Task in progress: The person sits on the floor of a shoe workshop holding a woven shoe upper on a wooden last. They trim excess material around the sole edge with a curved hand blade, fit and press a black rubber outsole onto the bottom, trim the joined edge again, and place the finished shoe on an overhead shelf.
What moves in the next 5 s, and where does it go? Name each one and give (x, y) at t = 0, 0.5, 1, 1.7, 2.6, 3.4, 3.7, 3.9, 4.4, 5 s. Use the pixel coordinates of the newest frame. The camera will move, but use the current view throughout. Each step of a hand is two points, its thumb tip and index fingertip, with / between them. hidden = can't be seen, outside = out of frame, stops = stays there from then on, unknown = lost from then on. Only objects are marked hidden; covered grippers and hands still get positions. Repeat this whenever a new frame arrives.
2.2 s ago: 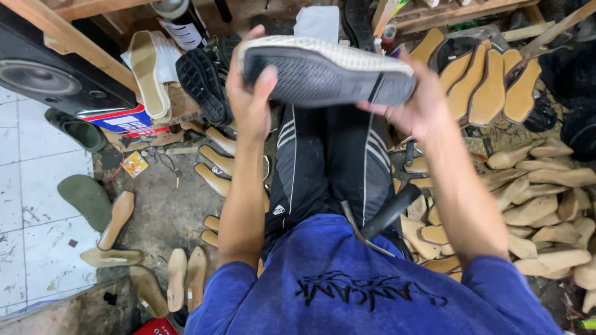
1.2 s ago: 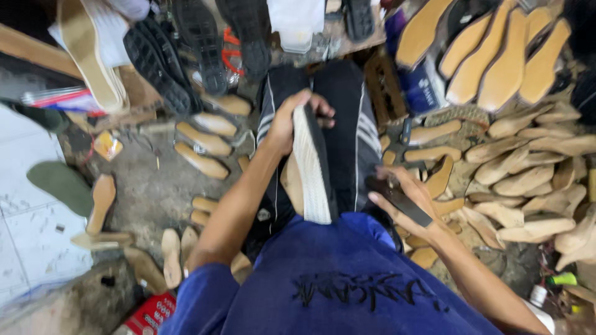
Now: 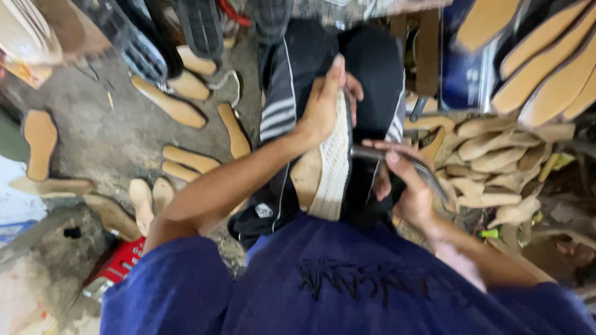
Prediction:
white woven shoe with black sole on wooden last: (328, 158) (330, 160) (332, 160) (333, 159) (394, 183) (378, 189) (373, 188) (373, 195) (356, 184) (355, 140)
cobbler's hammer with black handle: (400, 166) (405, 160) (404, 149) (406, 125) (474, 210) (449, 273) (462, 240) (451, 282) (452, 242) (423, 244)
left hand: (334, 62)/(356, 99) (337, 63)/(358, 100) (339, 67)/(359, 103) (339, 67)/(362, 102) (438, 154)/(472, 121) (414, 141)/(424, 157) (416, 159)/(419, 169) (417, 167)/(419, 175) (366, 175)/(383, 153) (363, 154)/(370, 138)
right hand: (390, 153)/(376, 142) (387, 150)/(379, 137) (392, 134)/(381, 125) (388, 110)/(377, 102) (480, 199)/(471, 168) (458, 253)/(449, 231) (438, 227)/(433, 208) (462, 264)/(452, 238) (426, 234)/(418, 214) (426, 232)/(415, 214)

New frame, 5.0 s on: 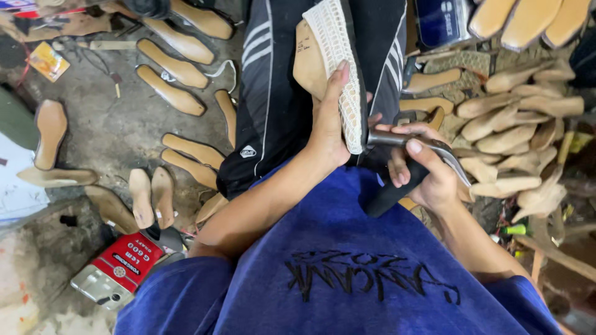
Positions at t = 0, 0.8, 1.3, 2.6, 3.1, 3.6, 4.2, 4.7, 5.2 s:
white woven shoe with black sole on wooden last: (333, 65) (341, 75) (341, 74) (337, 80) (335, 77) (335, 79) (325, 108) (325, 105) (325, 101)
cobbler's hammer with black handle: (414, 163) (415, 169) (411, 155) (413, 110) (408, 79) (408, 75) (404, 104) (404, 88) (400, 67)
left hand: (340, 70)/(351, 70) (348, 98)/(342, 90) (348, 103)/(339, 91) (346, 111)/(332, 93) (346, 110)/(338, 92) (341, 108)/(336, 89) (337, 52)/(337, 46) (337, 60)/(340, 52) (337, 66)/(340, 53)
right hand: (415, 146)/(402, 132) (394, 160)/(389, 151) (410, 139)/(399, 135) (397, 88)/(389, 89) (388, 59)/(381, 63) (406, 40)/(383, 43) (400, 93)/(384, 84) (384, 88)/(377, 82) (389, 63)/(377, 59)

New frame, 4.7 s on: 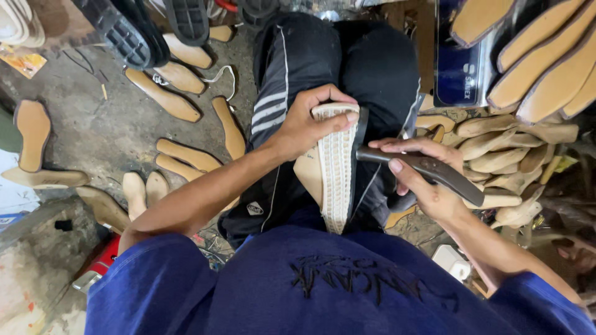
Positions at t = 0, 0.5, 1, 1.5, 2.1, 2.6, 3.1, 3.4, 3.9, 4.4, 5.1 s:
white woven shoe with black sole on wooden last: (332, 163) (332, 160) (333, 164) (334, 167) (329, 169) (368, 192) (378, 175) (371, 180) (365, 180) (367, 182) (335, 159)
cobbler's hammer with black handle: (415, 167) (415, 154) (409, 170) (428, 137) (416, 172) (424, 206) (468, 228) (457, 213) (464, 237) (464, 200) (414, 233)
left hand: (350, 119)/(353, 108) (349, 125)/(353, 110) (346, 121)/(352, 110) (347, 130)/(352, 116) (338, 114)/(348, 107) (386, 165)/(380, 166) (389, 192)/(379, 188) (377, 195)/(368, 197) (370, 219)/(367, 216) (367, 198)/(359, 196) (326, 171)/(334, 155)
right hand: (395, 164)/(389, 151) (405, 148)/(392, 137) (411, 143)/(394, 136) (398, 136)/(390, 122) (416, 146)/(400, 129) (448, 194)/(435, 167) (447, 223)/(440, 198) (446, 217)/(432, 191) (437, 235)/(429, 214) (442, 203)/(430, 186) (417, 219)/(399, 206)

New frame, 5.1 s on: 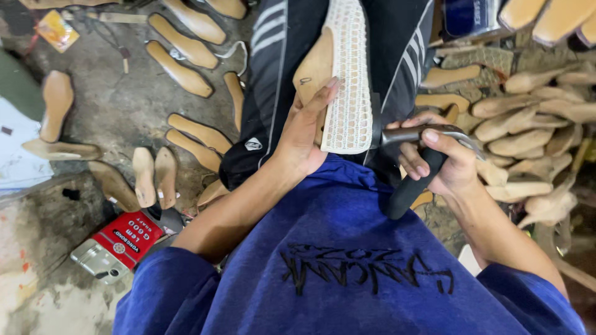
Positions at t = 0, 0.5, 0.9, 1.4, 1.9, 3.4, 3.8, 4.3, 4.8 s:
white woven shoe with black sole on wooden last: (341, 79) (342, 84) (342, 85) (341, 92) (337, 89) (341, 93) (341, 95) (340, 94) (335, 82)
cobbler's hammer with black handle: (428, 154) (416, 147) (414, 142) (411, 111) (410, 123) (429, 39) (432, 25) outside outside
left hand: (331, 88)/(341, 80) (342, 108)/(342, 98) (343, 115)/(342, 104) (342, 125)/(342, 116) (339, 123)/(339, 110) (343, 131)/(342, 118) (343, 132)/(341, 119) (342, 130)/(341, 118) (338, 117)/(335, 102)
right hand: (432, 135)/(411, 127) (398, 148)/(391, 140) (403, 140)/(394, 135) (399, 114)/(390, 109) (404, 104)/(387, 103) (400, 50)/(396, 45) (403, 38)/(399, 32) (396, 16)/(392, 14) outside

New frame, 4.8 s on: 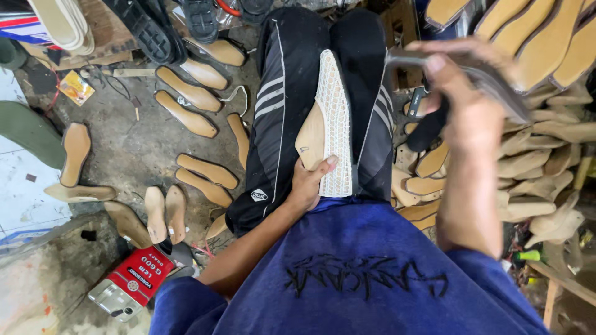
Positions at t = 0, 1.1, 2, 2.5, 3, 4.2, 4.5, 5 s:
white woven shoe with black sole on wooden last: (328, 128) (346, 127) (355, 110) (351, 111) (327, 80) (339, 60) (337, 65) (335, 60)
cobbler's hammer with black handle: (452, 82) (356, 200) (356, 200) (356, 200) (356, 200) (444, 78) (434, 72) (399, 50)
left hand: (332, 161)/(329, 145) (300, 174)/(303, 110) (337, 160)/(341, 123) (335, 162)/(332, 120) (288, 63)/(266, 25) (300, 57)/(281, 27) (304, 63)/(284, 31) (308, 61)/(286, 30)
right hand: (395, 66)/(391, 55) (369, 129)/(365, 106) (347, 100)/(358, 66) (335, 104)/(351, 65) (354, 158)/(365, 129) (406, 82)/(403, 60) (397, 81)/(389, 59) (364, 70)/(357, 49)

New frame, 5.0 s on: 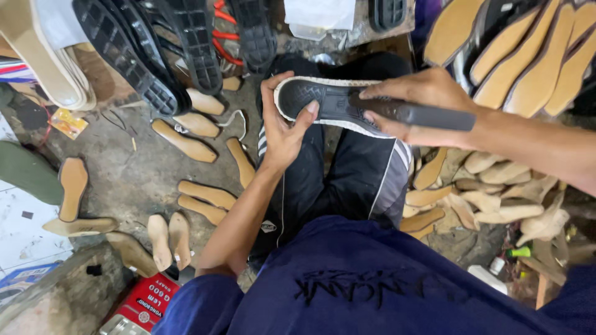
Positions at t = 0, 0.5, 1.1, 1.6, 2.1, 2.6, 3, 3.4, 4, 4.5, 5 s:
white woven shoe with black sole on wooden last: (340, 104) (341, 97) (344, 99) (334, 99) (349, 76) (346, 81) (348, 84) (348, 85) (352, 86) (344, 82) (341, 86)
cobbler's hammer with black handle: (410, 114) (376, 108) (437, 149) (396, 132) (521, 287) (449, 139) (397, 121) (364, 127) (497, 248) (424, 142) (509, 158)
left hand: (314, 107)/(290, 77) (303, 89)/(285, 62) (304, 96)/(283, 69) (312, 101)/(290, 73) (302, 83)/(281, 61) (294, 83)/(285, 63) (269, 83)/(279, 59) (273, 84)/(283, 59) (298, 86)/(283, 68) (287, 85)/(273, 67) (284, 85)/(272, 67)
right hand: (371, 120)/(363, 100) (342, 112)/(342, 94) (402, 134)/(402, 115) (362, 122)/(358, 103) (511, 188)/(486, 163) (403, 155)/(395, 143) (382, 140)/(379, 138) (349, 141)/(348, 127) (418, 197)/(407, 170) (412, 150)/(406, 148) (469, 162)/(443, 159)

